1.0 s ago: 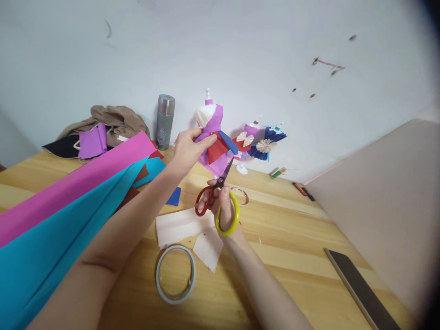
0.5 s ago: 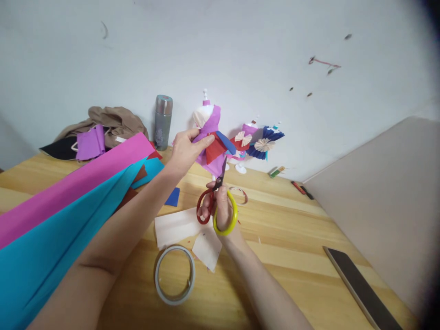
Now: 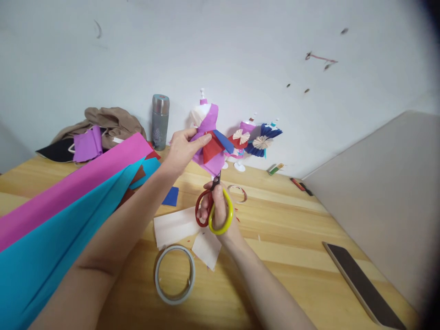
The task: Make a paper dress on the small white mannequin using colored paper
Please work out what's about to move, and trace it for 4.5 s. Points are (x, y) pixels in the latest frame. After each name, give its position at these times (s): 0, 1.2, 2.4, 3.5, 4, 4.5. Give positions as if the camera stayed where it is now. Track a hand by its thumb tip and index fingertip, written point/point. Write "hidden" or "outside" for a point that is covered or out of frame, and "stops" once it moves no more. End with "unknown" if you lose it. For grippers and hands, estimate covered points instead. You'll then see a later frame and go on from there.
right hand: (218, 181)/(205, 187) (216, 189)/(202, 189) (217, 188)/(202, 192) (218, 188)/(203, 195) (225, 187)/(206, 191) (226, 184)/(206, 191)

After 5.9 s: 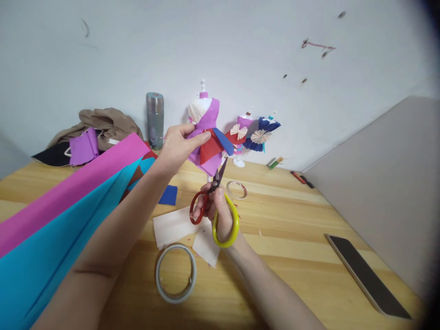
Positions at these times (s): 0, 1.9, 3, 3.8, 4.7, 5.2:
small mannequin in purple, red and blue paper dress: (207, 136) (208, 138) (192, 137) (199, 140) (197, 134) (202, 138)
scissors with red and yellow handles: (215, 191) (216, 191) (243, 197) (246, 199) (254, 185) (236, 181)
left hand: (213, 133)/(202, 143) (218, 137)/(205, 144) (196, 130)/(191, 135) (203, 129)/(203, 135) (203, 128)/(194, 140) (207, 130)/(200, 139)
right hand: (219, 184)/(203, 191) (219, 184)/(203, 193) (232, 205)/(231, 202) (229, 204)/(229, 195) (243, 186)/(238, 185) (218, 187)/(228, 181)

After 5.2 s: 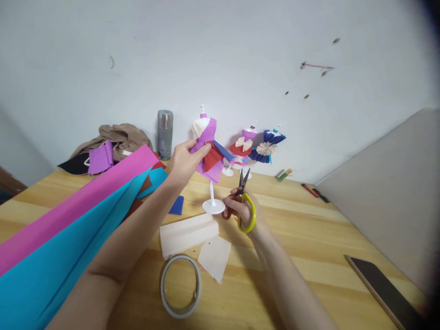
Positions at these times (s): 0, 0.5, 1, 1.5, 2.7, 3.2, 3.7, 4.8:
small mannequin in purple, red and blue paper dress: (208, 151) (211, 153) (211, 157) (207, 184) hidden (198, 219) (197, 225) (200, 219)
scissors with red and yellow handles: (241, 193) (265, 191) (276, 187) (284, 184) (299, 188) (265, 243) (261, 252) (255, 249)
left hand: (213, 145)/(206, 152) (219, 152)/(213, 152) (201, 174)/(209, 165) (188, 158)/(189, 166) unknown
right hand: (224, 199)/(234, 193) (246, 190)/(255, 185) (257, 188)/(266, 181) (267, 192)/(272, 181) (273, 188)/(284, 181) (253, 252)/(255, 248) (247, 260)/(255, 256) (243, 254)/(240, 235)

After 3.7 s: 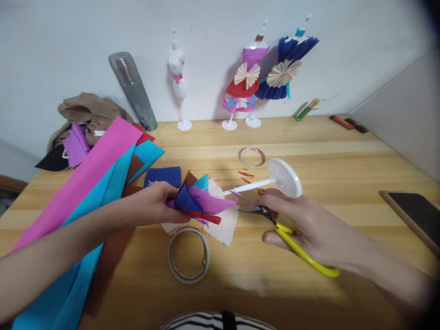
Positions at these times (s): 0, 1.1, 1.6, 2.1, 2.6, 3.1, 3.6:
small mannequin in purple, red and blue paper dress: (192, 201) (196, 193) (195, 182) (197, 153) (204, 155) (209, 163) (205, 194)
scissors with red and yellow handles: (272, 219) (265, 217) (291, 217) (286, 191) (271, 141) (279, 133) (265, 143)
left hand: (193, 221)/(182, 222) (195, 200)/(187, 202) (193, 186)/(191, 184) (185, 154)/(192, 140) (187, 159)/(194, 147) (196, 189)/(187, 159) unknown
right hand: (255, 232)/(265, 223) (249, 226)/(246, 202) (260, 218)/(267, 213) (252, 187)/(260, 176) (248, 135)/(260, 139) (245, 131)/(263, 129) (219, 149)/(230, 142)

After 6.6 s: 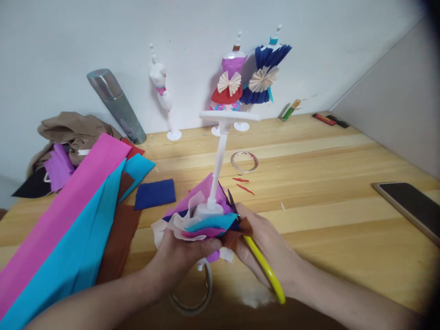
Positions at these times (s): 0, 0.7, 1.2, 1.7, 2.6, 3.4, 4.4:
small mannequin in purple, red and blue paper dress: (203, 222) (205, 225) (204, 224) (204, 221) (209, 226) (209, 224) (182, 173)
scissors with red and yellow handles: hidden (244, 238) (245, 237) (244, 233) (244, 226) (250, 217) (234, 195)
left hand: (230, 238)/(218, 228) (229, 244)/(225, 233) (231, 245)/(224, 227) (230, 241)/(220, 224) (233, 253)/(226, 234) (232, 245)/(222, 237) (169, 158)/(188, 153)

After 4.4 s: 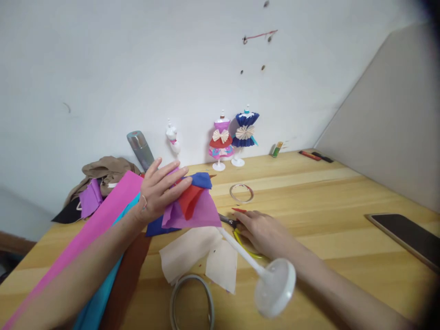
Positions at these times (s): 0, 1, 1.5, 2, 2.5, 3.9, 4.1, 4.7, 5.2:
small mannequin in purple, red and blue paper dress: (188, 201) (195, 166) (203, 167) (205, 168) (203, 161) (202, 159) (202, 158) (202, 160) (202, 167)
left hand: (180, 190)/(192, 187) (187, 185)/(211, 184) (188, 201)/(185, 209) (202, 174)/(199, 159) (223, 188)/(221, 167) (209, 177)/(220, 169) (209, 176)/(219, 168) (206, 182)/(222, 174) (195, 165)/(190, 145)
right hand: (228, 231)/(225, 224) (203, 196)/(208, 202) (201, 193)/(203, 195) (211, 192)/(211, 192) (220, 166)/(215, 163) (216, 162)/(208, 162) (215, 162)/(209, 160) (217, 173)/(205, 167) (211, 163)/(205, 157)

